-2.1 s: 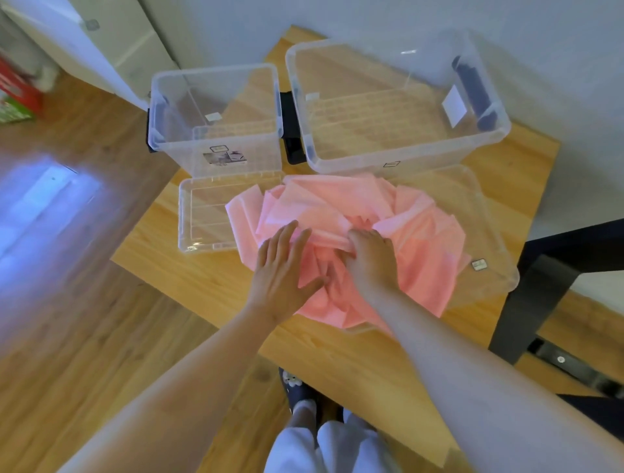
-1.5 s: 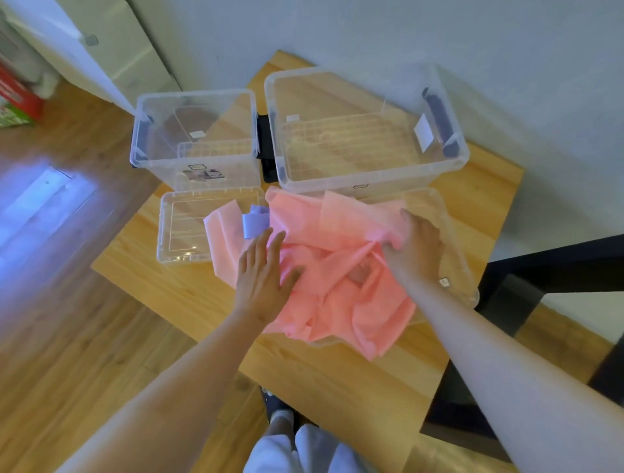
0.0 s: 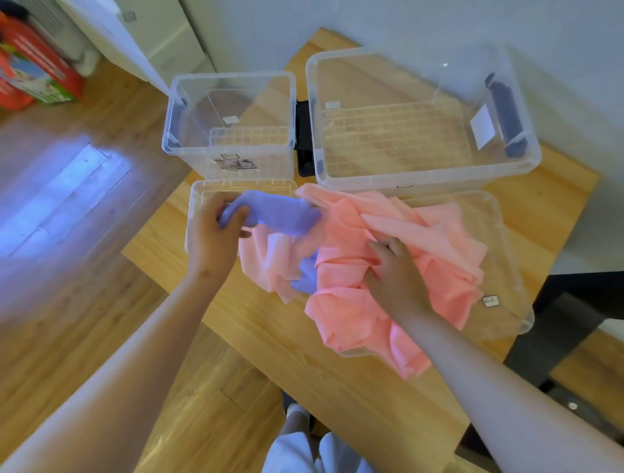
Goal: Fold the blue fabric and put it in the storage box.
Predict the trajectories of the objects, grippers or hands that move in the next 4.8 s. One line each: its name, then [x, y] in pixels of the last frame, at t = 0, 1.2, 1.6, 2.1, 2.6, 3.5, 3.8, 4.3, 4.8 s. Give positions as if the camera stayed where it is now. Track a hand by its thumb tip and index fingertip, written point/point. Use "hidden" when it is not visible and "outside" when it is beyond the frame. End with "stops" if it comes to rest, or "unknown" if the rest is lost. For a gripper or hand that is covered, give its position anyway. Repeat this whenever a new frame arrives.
pink fabric: [375, 268] [381, 266] [396, 269] [397, 269] [396, 268] [390, 261] [399, 264] [395, 265] [395, 271]
blue fabric band: [273, 211] [231, 206] stops
blue fabric band: [306, 275] [315, 268] [332, 285] [331, 290] [266, 234] [249, 244] [249, 247] [245, 240] [254, 226]
left hand: [240, 212]/[247, 202] [318, 285]/[311, 258] [320, 289]/[318, 285] [327, 287]/[321, 284] [230, 226]/[232, 225] [262, 270]/[250, 245] [244, 256]/[235, 236] [228, 249]/[228, 241] [285, 250]/[270, 228]
right hand: [371, 272]/[368, 243] [377, 293]/[361, 273] [439, 289]/[420, 262] [383, 308]/[397, 286] [397, 295]/[396, 296] [272, 282]/[278, 246] [277, 274]/[273, 249] [295, 248]/[291, 243] [444, 227]/[441, 204]

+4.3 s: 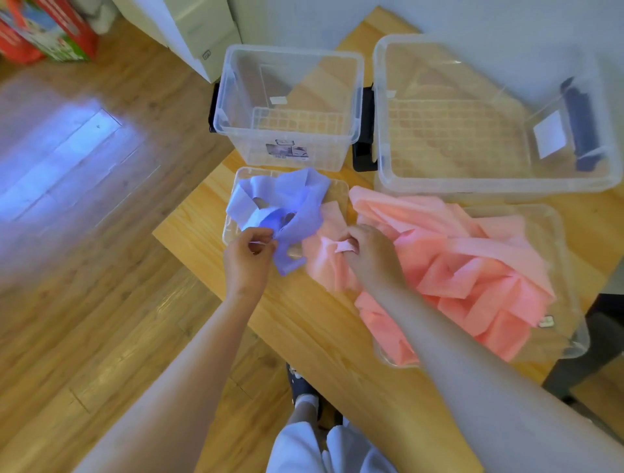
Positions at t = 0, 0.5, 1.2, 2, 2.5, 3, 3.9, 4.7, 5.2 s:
pink fabric: [444, 273] [453, 283] [450, 272] [464, 269] [477, 294] stops
blue fabric band: [288, 234] [305, 221] [300, 247] [300, 247] [295, 241] [295, 248] [351, 257] hidden hidden
left hand: [272, 243]/[272, 234] [337, 250]/[324, 225] [451, 309]/[438, 250] [448, 303]/[434, 247] [307, 254]/[278, 221] [285, 255]/[261, 229] [293, 257]/[294, 226] unknown
right hand: [344, 248]/[340, 242] [522, 244]/[522, 219] [467, 310]/[484, 277] [469, 281]/[520, 245] [322, 279]/[340, 227] [316, 260]/[327, 223] [378, 288]/[402, 240] outside unknown

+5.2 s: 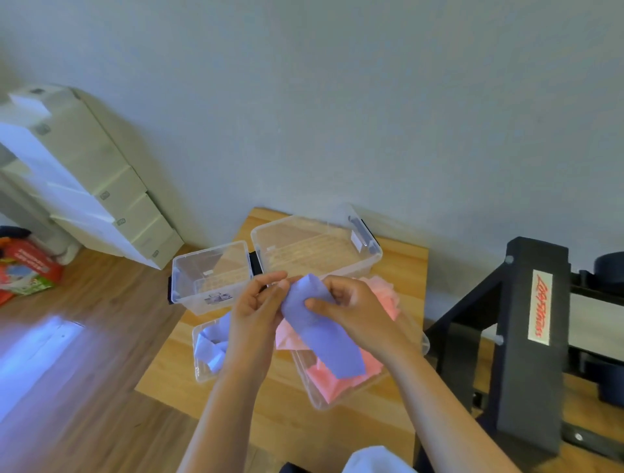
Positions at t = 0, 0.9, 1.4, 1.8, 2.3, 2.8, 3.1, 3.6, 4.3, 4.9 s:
blue fabric band: [322, 327] [336, 265] [348, 256] [309, 288] [308, 285] [298, 292] [311, 279] [318, 271] [314, 274] [301, 294]
left hand: [285, 285]/[290, 277] [323, 306]/[326, 299] [301, 287]/[293, 276] [304, 266]/[298, 249] [286, 259]/[287, 242] [292, 255]/[286, 242] [297, 239]/[295, 227] [296, 230]/[290, 223] [290, 223]/[293, 214] [288, 223]/[291, 216]
right hand: [308, 302]/[325, 312] [353, 201]/[341, 206] [408, 202]/[399, 195] [364, 242]/[360, 235] [289, 270]/[307, 270] [301, 267]/[306, 260] [305, 247]/[311, 247] [320, 217]/[334, 221] [326, 218]/[331, 221] [325, 215]/[324, 213]

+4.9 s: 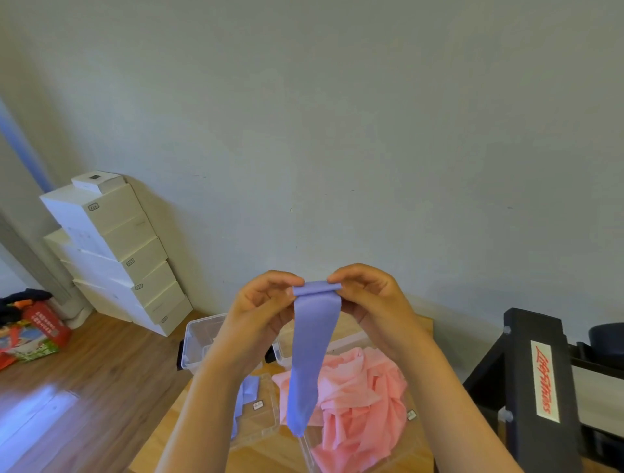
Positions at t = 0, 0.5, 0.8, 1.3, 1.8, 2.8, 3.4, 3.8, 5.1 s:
blue fabric band: [312, 343] [316, 333] [317, 328] [301, 354] [322, 336] [326, 348] [319, 351] [324, 351] [317, 338]
left hand: [304, 290]/[305, 285] [303, 294]/[303, 293] [302, 291]/[305, 281] [308, 299]/[306, 289] [306, 302]/[311, 286] [323, 313]/[316, 299] [316, 312]/[316, 301] [314, 305]/[323, 301] [310, 307]/[312, 296]
right hand: [330, 285]/[329, 283] [322, 291]/[326, 289] [327, 290]/[323, 281] [331, 291]/[332, 288] [325, 301]/[319, 290] [322, 309]/[329, 303] [323, 314]/[324, 302] [327, 308]/[328, 303] [330, 302]/[339, 293]

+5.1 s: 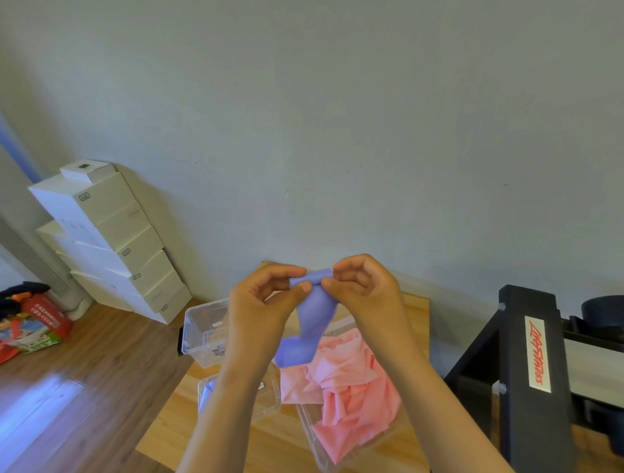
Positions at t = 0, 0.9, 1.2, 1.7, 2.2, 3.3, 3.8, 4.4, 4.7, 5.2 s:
blue fabric band: [312, 317] [319, 312] [330, 319] [327, 313] [321, 307] [329, 316] [325, 313] [316, 314] [321, 317] [319, 311]
left hand: [304, 287]/[305, 275] [308, 282]/[310, 275] [307, 297]/[308, 278] [306, 288]/[304, 271] [304, 282]/[303, 274] [308, 286]/[324, 285] [311, 297]/[314, 280] [306, 295]/[307, 286] [306, 302]/[303, 285] [304, 301]/[304, 297]
right hand: [324, 281]/[333, 272] [325, 285]/[330, 275] [325, 288]/[330, 276] [325, 287]/[326, 277] [323, 280]/[323, 271] [331, 285]/[335, 274] [329, 287]/[328, 275] [328, 303]/[326, 282] [323, 295]/[323, 284] [329, 283]/[329, 281]

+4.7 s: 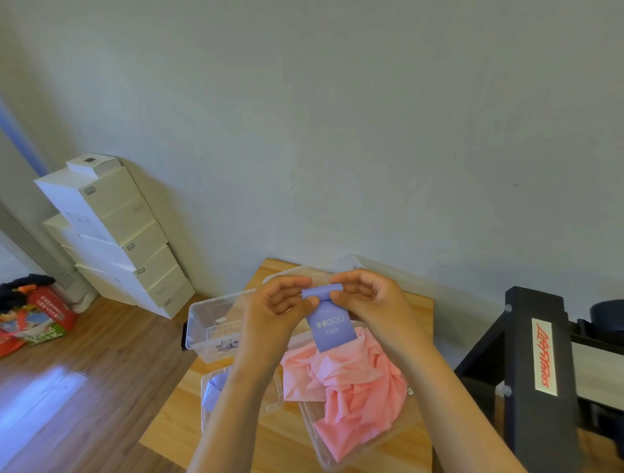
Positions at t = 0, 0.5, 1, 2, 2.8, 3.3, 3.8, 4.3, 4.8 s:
blue fabric band: [329, 316] [327, 309] [330, 308] [326, 302] [325, 299] [322, 291] [327, 284] [317, 289] [248, 306]
left hand: [313, 300]/[311, 283] [311, 300]/[312, 296] [312, 295]/[318, 298] [309, 291]/[309, 282] [316, 303]/[314, 284] [314, 300]/[308, 283] [322, 290]/[313, 277] [310, 297]/[303, 283] [240, 309]/[239, 304]
right hand: [331, 293]/[331, 283] [338, 282]/[337, 280] [340, 277]/[339, 279] [330, 288]/[333, 274] [325, 298]/[325, 288] [331, 295]/[342, 280] [341, 284]/[346, 283] [326, 286]/[333, 280] [256, 305]/[258, 300]

